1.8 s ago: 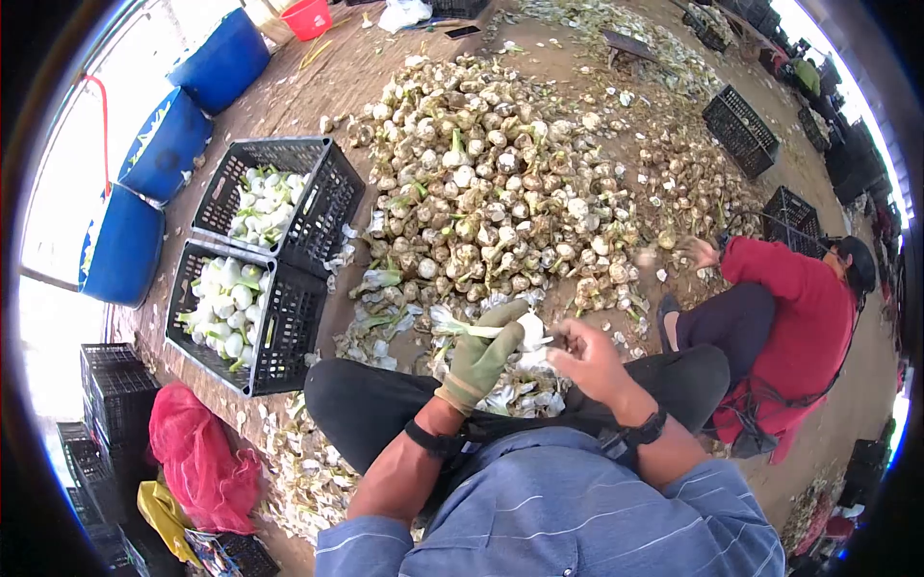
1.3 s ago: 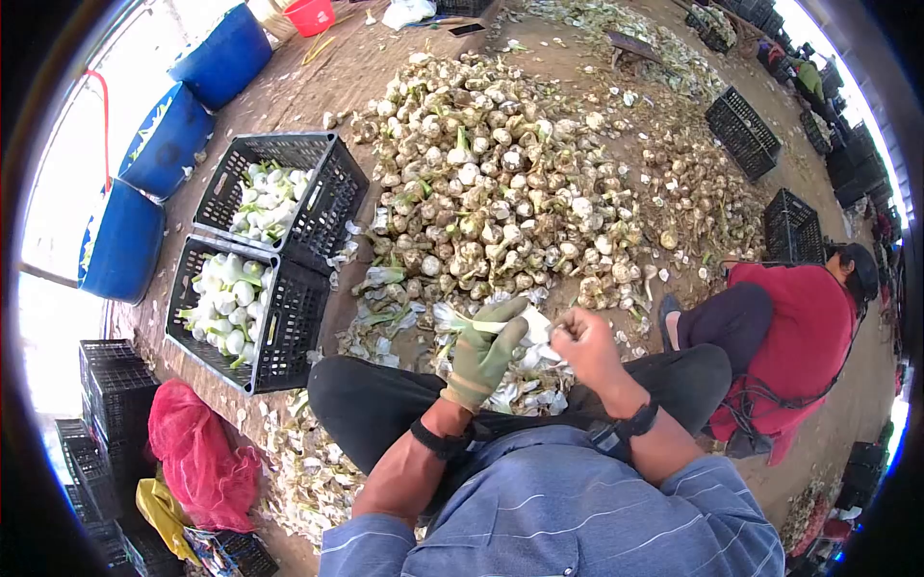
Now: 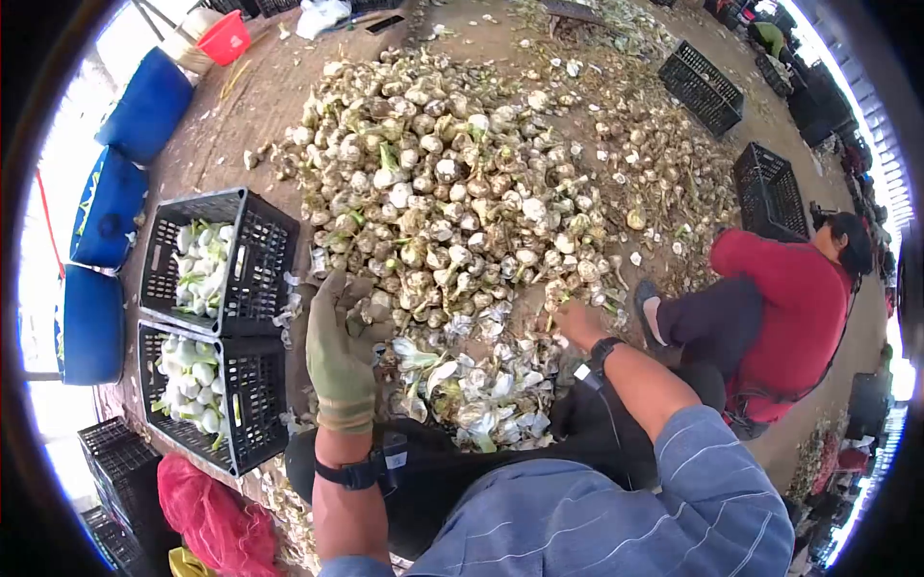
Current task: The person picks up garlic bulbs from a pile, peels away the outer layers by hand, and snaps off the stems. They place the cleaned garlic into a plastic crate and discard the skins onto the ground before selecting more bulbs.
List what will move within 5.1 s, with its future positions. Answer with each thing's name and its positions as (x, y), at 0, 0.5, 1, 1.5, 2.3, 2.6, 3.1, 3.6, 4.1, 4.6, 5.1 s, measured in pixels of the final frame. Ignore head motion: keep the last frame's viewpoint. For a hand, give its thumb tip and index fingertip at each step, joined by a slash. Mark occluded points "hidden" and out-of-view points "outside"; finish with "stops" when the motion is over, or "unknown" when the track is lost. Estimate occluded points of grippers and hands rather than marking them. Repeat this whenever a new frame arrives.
garlic bulb: hidden (514, 286) (483, 361) (498, 415) (498, 411) (488, 421) (495, 427) (496, 425) (483, 411) (461, 413) (413, 398)
left hand: (315, 296)/(346, 275) (450, 292)/(435, 267) (505, 389)/(479, 332) (501, 428)/(496, 391) (520, 441)/(506, 380) (479, 422)/(500, 394) (478, 435)/(505, 403) (498, 429)/(508, 402) (486, 401)/(494, 374) (440, 399)/(471, 373) (380, 385)/(404, 366)
right hand: (557, 319)/(566, 316) (543, 279)/(544, 274) (510, 349)/(504, 332) (507, 398)/(496, 383) (522, 405)/(518, 392) (525, 416)/(523, 400) (573, 342)/(570, 331) (525, 428)/(527, 417) (507, 435)/(509, 427) (610, 433)/(591, 442) (498, 405)/(494, 382)

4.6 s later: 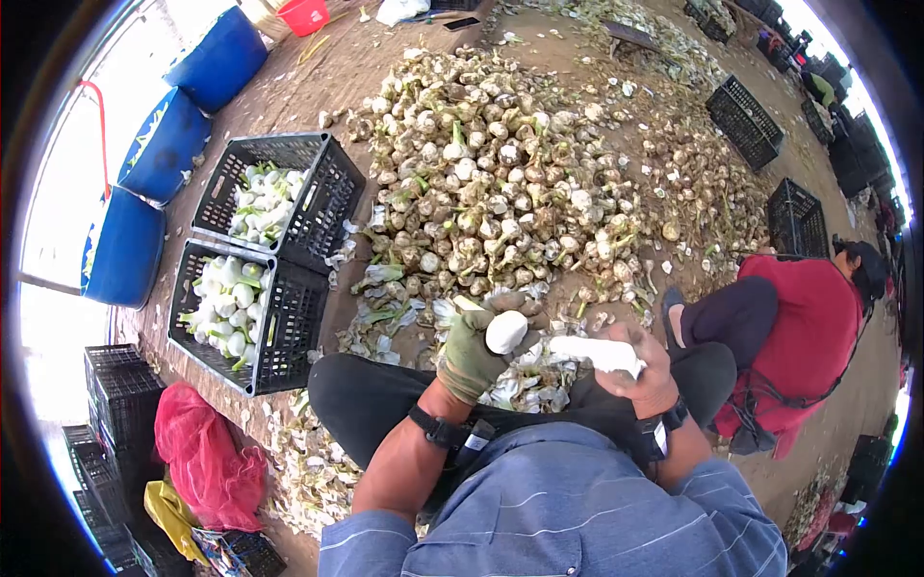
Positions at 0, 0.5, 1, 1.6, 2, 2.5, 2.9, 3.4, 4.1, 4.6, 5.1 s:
garlic bulb: (505, 332) (465, 310) hidden hidden hidden hidden hidden hidden hidden hidden hidden
garlic bulb: hidden hidden hidden (589, 233) (535, 303) (545, 342) (538, 345) (544, 341) (534, 338) stops
left hand: (491, 313)/(520, 297) (439, 292)/(463, 279) (333, 247)/(362, 242) (489, 251)/(484, 236) (557, 314)/(536, 283) (552, 359)/(545, 314) (551, 361)/(539, 318) (556, 359)/(547, 314) (547, 347)/(547, 319) (527, 346)/(547, 334) (530, 339)/(536, 324)
right hand: (641, 345)/(623, 356) (539, 331)/(538, 310) (606, 296)/(613, 291) (603, 229)/(608, 240) (559, 294)/(553, 290) (558, 329)/(548, 322) (555, 333)/(549, 330) (562, 332)/(556, 325) (559, 336)/(557, 324) (560, 330)/(554, 320) (562, 345)/(563, 326)

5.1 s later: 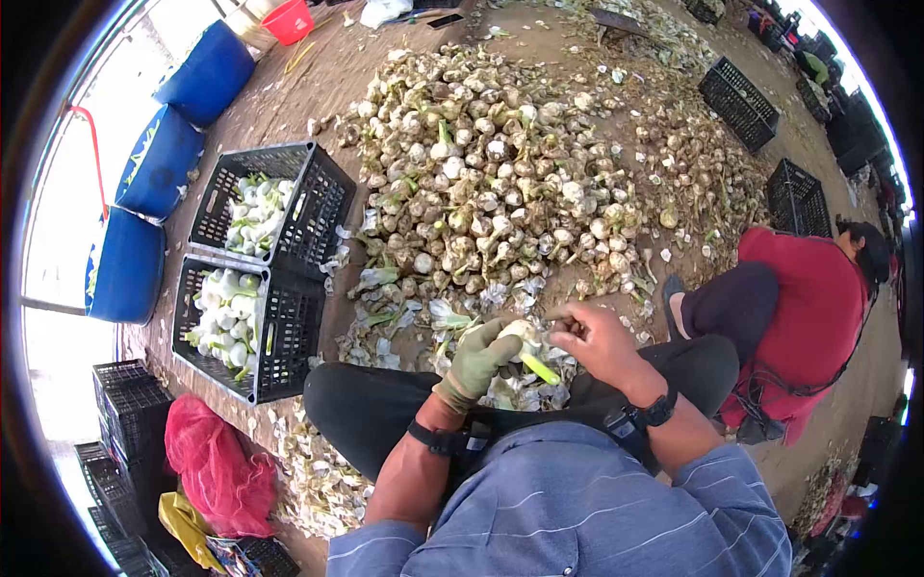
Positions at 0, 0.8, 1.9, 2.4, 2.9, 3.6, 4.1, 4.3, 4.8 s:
garlic bulb: (520, 339) (524, 328) (529, 334) (530, 335) (495, 333) hidden hidden hidden hidden
left hand: (517, 339)/(524, 322) (519, 330)/(518, 309) (523, 343)/(523, 313) (519, 344)/(522, 316) (499, 338)/(500, 317) (429, 319)/(443, 318) (471, 303)/(477, 306) (487, 297)/(494, 300) (535, 297)/(521, 283)
right hand: (550, 343)/(551, 325) (538, 348)/(535, 347) (548, 343)/(555, 327) (551, 334)/(557, 329) (572, 322)/(575, 304) (411, 290)/(415, 275) (574, 282)/(576, 280) (616, 268)/(627, 260) (580, 253)/(579, 261)

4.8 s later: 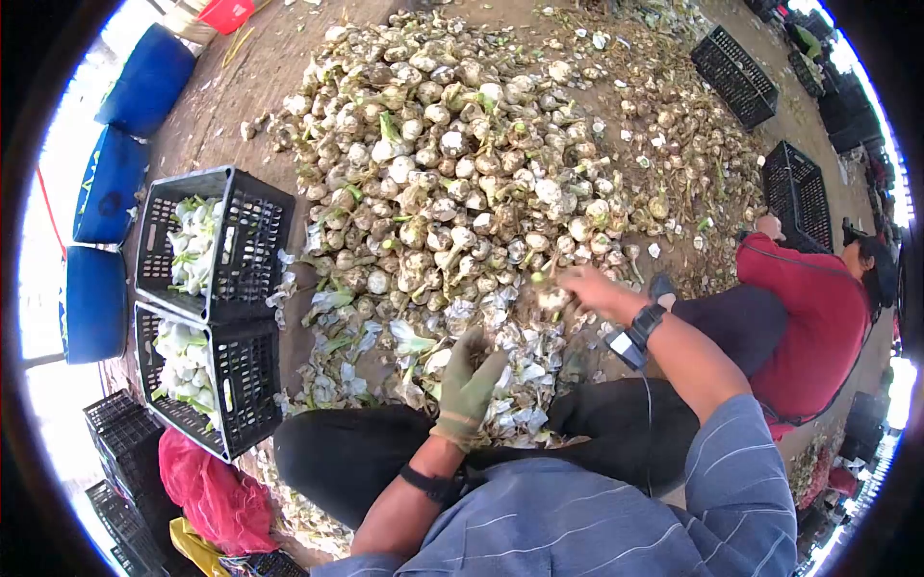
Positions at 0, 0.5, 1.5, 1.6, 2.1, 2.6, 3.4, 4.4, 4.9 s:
garlic bulb: (549, 299) (492, 404) (484, 419) (479, 414) (494, 430) (485, 425) (486, 433) (454, 427) (453, 406)
left hand: (500, 357)/(484, 331) (513, 427)/(475, 373) (500, 444)/(490, 391) (490, 436)/(482, 384) (485, 441)/(505, 398) (483, 432)/(492, 390) (486, 431)/(493, 402) (437, 422)/(468, 395) (430, 398)/(451, 377)
right hand: (557, 279)/(556, 283) (510, 402)/(512, 387) (509, 417)/(508, 387) (505, 417)/(506, 381) (524, 423)/(519, 392) (519, 418)/(516, 404) (513, 441)/(509, 424) (574, 440)/(553, 433) (465, 441)/(469, 434)

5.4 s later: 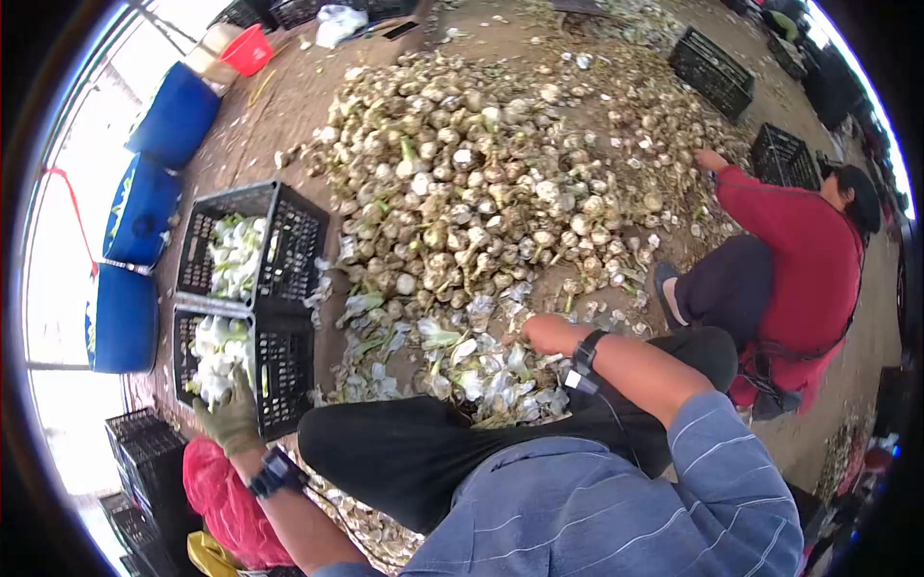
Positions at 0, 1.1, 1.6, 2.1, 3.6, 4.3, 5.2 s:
garlic bulb: hidden (504, 303) (521, 355) (520, 369) (516, 384) (506, 361) (497, 361)
left hand: (206, 385)/(227, 362) (517, 306)/(501, 284) (530, 368)/(517, 329) (525, 377)/(523, 348) (521, 386)/(524, 370) (500, 361)/(506, 342) (489, 363)/(488, 348)
right hand: (537, 341)/(532, 340) (510, 282)/(507, 283) (531, 346)/(524, 337) (538, 362)/(527, 348) (528, 380)/(533, 371) (533, 347)/(527, 348) (528, 343)/(522, 339)

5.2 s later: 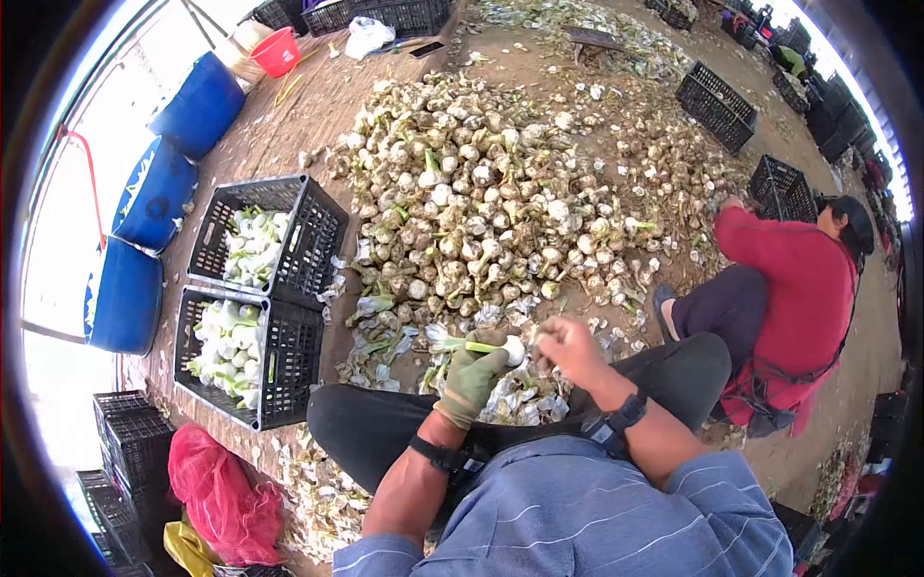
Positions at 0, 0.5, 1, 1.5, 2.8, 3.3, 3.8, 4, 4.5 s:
garlic bulb: (550, 290) (550, 290) (550, 290) (550, 290) (500, 351) stops
left hand: (504, 353)/(504, 340) (499, 359)/(502, 350) (280, 274)/(300, 252) (431, 250)/(424, 238) (523, 380)/(507, 344) (519, 376)/(502, 338) (524, 375)/(516, 338) (522, 370)/(517, 337) (514, 372)/(516, 345)
right hand: (540, 338)/(534, 335) (525, 345)/(530, 344) (533, 355)/(540, 351) (558, 294)/(560, 281) (516, 355)/(510, 336) (516, 356)/(512, 349) (527, 357)/(521, 340) (529, 359)/(525, 343) (528, 361)/(522, 352)

